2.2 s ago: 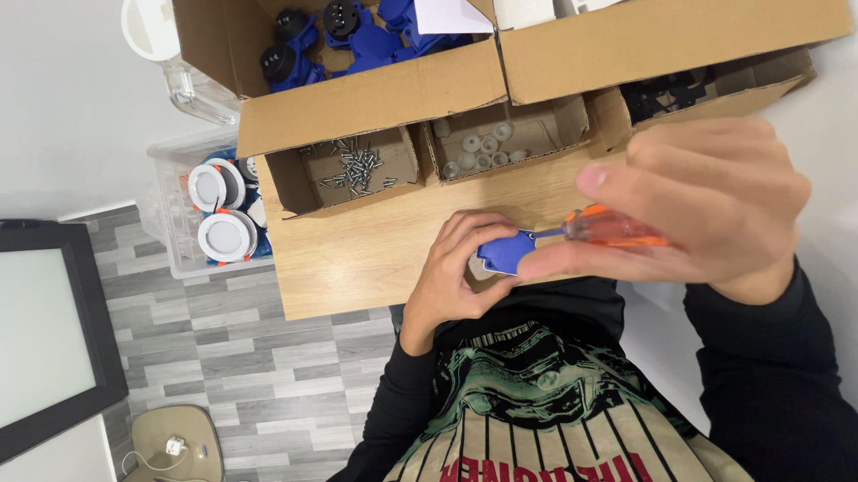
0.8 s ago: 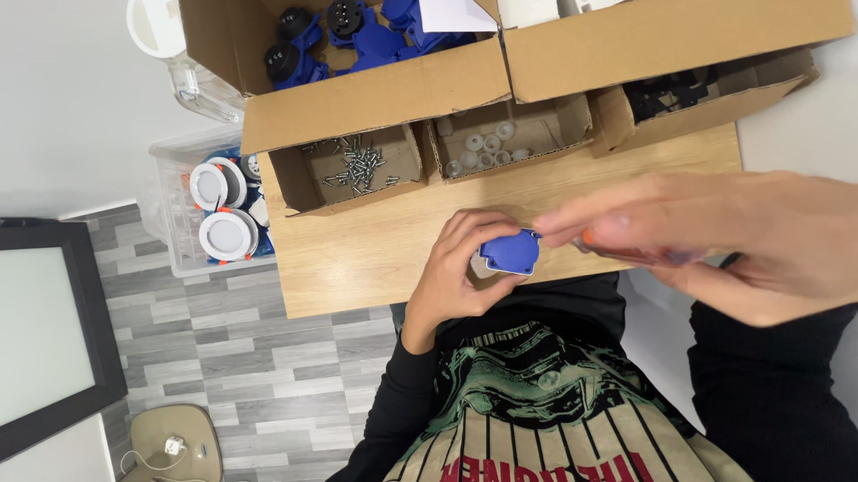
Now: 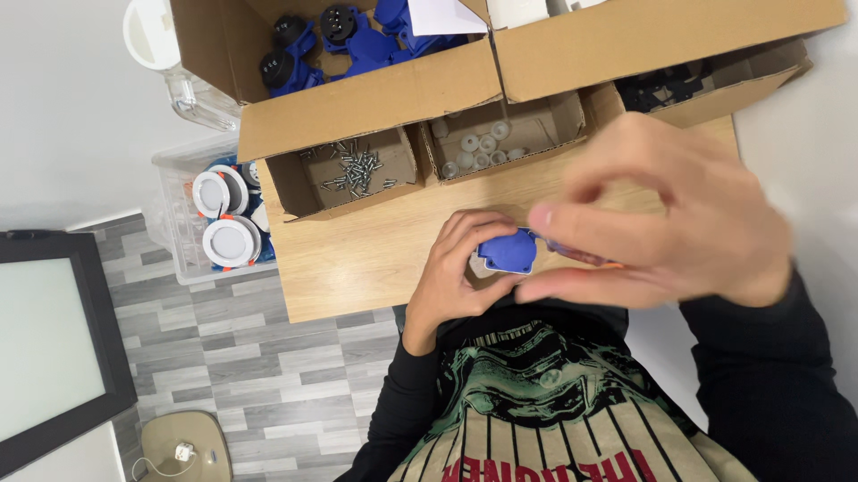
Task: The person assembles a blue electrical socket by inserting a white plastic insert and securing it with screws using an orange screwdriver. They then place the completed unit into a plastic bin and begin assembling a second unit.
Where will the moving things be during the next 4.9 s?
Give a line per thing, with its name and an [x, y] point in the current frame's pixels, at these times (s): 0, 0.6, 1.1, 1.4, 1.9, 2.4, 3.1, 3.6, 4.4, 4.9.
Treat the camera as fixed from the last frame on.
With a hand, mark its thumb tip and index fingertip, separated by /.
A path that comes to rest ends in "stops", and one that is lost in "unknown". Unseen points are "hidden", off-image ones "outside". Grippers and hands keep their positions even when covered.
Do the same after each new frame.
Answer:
orange screwdriver: [579, 250] [592, 244] [615, 265] [598, 254] [597, 248] [596, 242] [606, 263] [596, 242] [643, 208] [665, 229]
left hand: [525, 277]/[515, 230] [526, 275]/[516, 231] [526, 277]/[515, 232] [528, 279]/[515, 232] [528, 280]/[515, 231] [527, 282]/[514, 233] [529, 282]/[514, 232] [527, 281]/[513, 233] [515, 286]/[500, 238] [512, 288]/[497, 240]
right hand: [525, 280]/[540, 219] [547, 261]/[571, 227] [660, 237]/[573, 241] [594, 282]/[580, 239] [575, 285]/[554, 236] [584, 277]/[572, 229] [617, 263]/[570, 239] [558, 260]/[592, 209] [650, 223]/[629, 201] [724, 255]/[673, 220]

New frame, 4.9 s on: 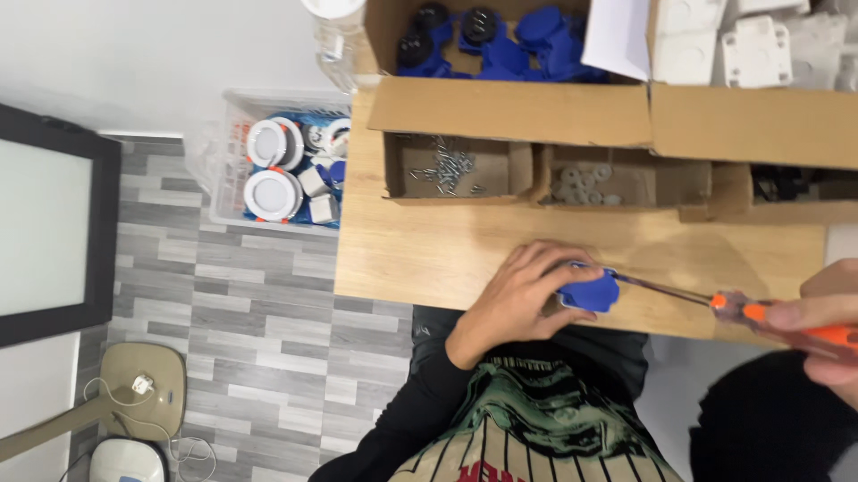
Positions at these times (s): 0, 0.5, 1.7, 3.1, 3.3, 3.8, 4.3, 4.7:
blue electrical socket: [589, 291] [589, 295] [596, 272] [597, 284] stops
orange screwdriver: [751, 312] [773, 241] [641, 166] [762, 293] [782, 297] [843, 307] [803, 295] [782, 284]
small silver screw: hidden hidden [488, 135] [544, 260] [572, 273] [650, 294] [664, 297] [662, 296]
left hand: [593, 325]/[597, 273] [601, 326]/[603, 273] [621, 321]/[593, 238] [545, 261]/[553, 251] [564, 274]/[571, 267] [622, 319]/[622, 265] [612, 315]/[621, 267] [608, 312]/[620, 267]
right hand: [809, 354]/[764, 305] outside/[850, 203] [683, 192]/[720, 164] outside outside outside [856, 323]/outside [739, 297]/[855, 225]

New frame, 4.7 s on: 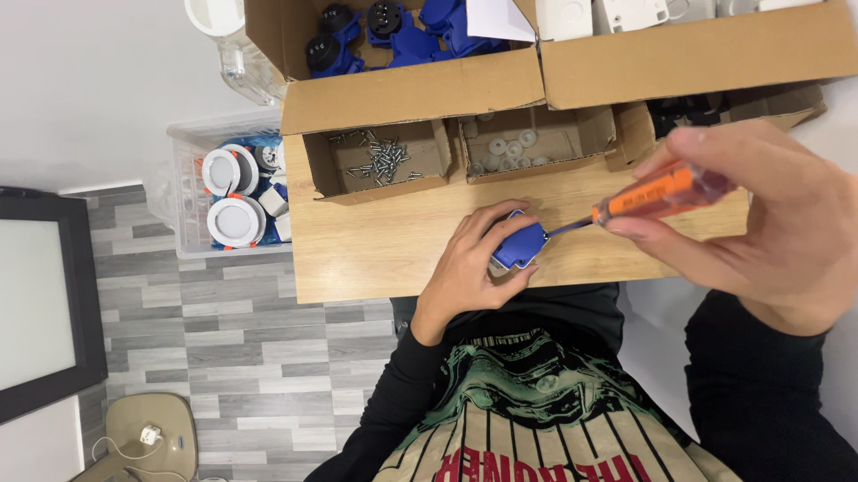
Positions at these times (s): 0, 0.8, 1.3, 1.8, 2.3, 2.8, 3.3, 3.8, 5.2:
orange screwdriver: [641, 201] [630, 232] [616, 231] [622, 230] [613, 230] [626, 237] [614, 221] [624, 235] [621, 233]
right hand: [618, 222]/[675, 131] [657, 253]/[645, 190] [567, 258]/[631, 191] [620, 256]/[621, 215] [548, 268]/[626, 202] [632, 270]/[600, 213] [555, 250]/[618, 194] [611, 263]/[620, 207] [543, 270]/[629, 201]

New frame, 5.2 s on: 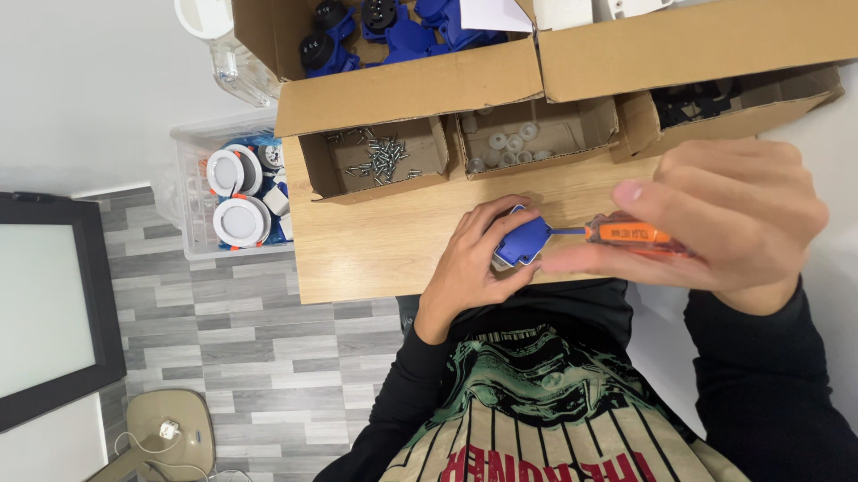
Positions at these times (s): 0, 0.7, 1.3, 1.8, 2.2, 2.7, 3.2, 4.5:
orange screwdriver: [619, 232] [626, 228] [622, 232] [614, 216] [696, 185] [479, 137] [463, 133] [634, 233]
left hand: [540, 261]/[536, 215] [544, 262]/[535, 212] [547, 266]/[534, 212] [546, 263]/[528, 209] [545, 268]/[523, 210] [536, 268]/[517, 210] [539, 266]/[515, 204] [448, 217]/[446, 202]
right hand: [540, 270]/[627, 199] [599, 262]/[617, 196] [640, 249]/[610, 223] [570, 259]/[608, 226] [753, 169]/[800, 191] [481, 159]/[477, 128] [461, 143]/[482, 123] [687, 253]/[762, 226]

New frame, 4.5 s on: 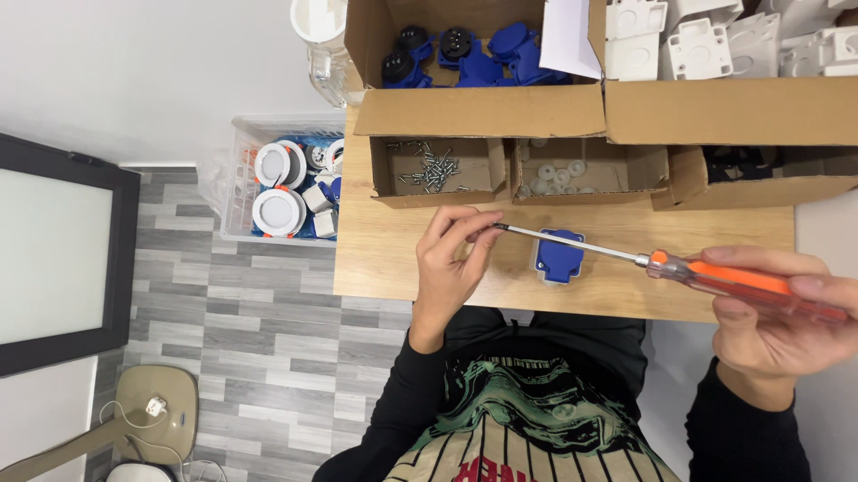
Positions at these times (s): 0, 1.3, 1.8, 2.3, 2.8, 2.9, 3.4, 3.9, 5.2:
orange screwdriver: [677, 269] [719, 258] [772, 277] [733, 258] [690, 259] [686, 256] [680, 263] [677, 255] [663, 278]
small silver screw: [493, 225] [518, 246] [588, 273] [587, 265] [586, 262] [586, 264] [589, 261] stops
left hand: [498, 229]/[500, 215] [519, 249]/[518, 248] [559, 285]/[581, 243] [568, 291]/[579, 247] [574, 296]/[577, 243] stops
right hand: [727, 294]/[804, 277] [791, 281]/outside [851, 287]/[788, 246] [760, 277]/[838, 219] [689, 289]/[748, 212] [661, 273]/[738, 204] [696, 290]/[697, 233] [635, 269]/[705, 205] [617, 316]/[665, 249]

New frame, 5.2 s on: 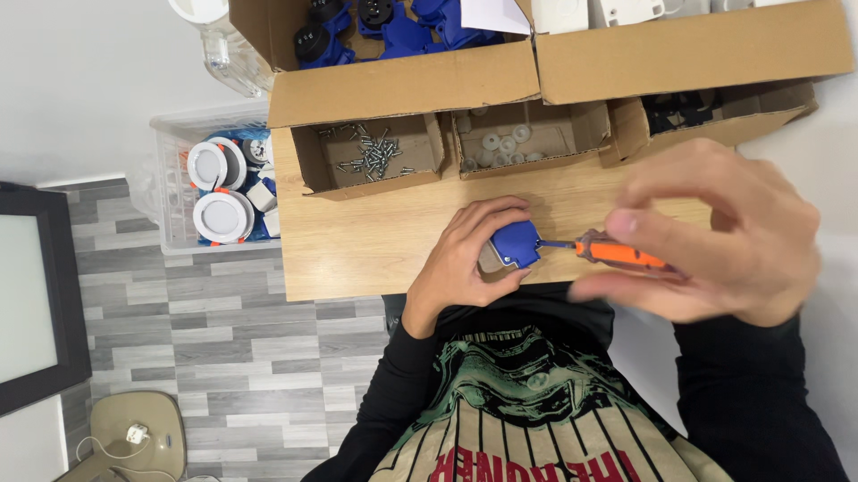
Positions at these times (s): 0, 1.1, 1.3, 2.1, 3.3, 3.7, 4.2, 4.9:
orange screwdriver: [610, 250] [610, 245] [614, 243] [609, 238] [614, 241] [616, 230] [613, 237] [607, 222]
right hand: [570, 294]/[608, 222] [574, 338]/[617, 214] [669, 256]/[614, 234] [616, 249]/[600, 211] [652, 243]/[604, 222] [593, 268]/[614, 190] [626, 260]/[615, 213] [567, 237]/[626, 163]

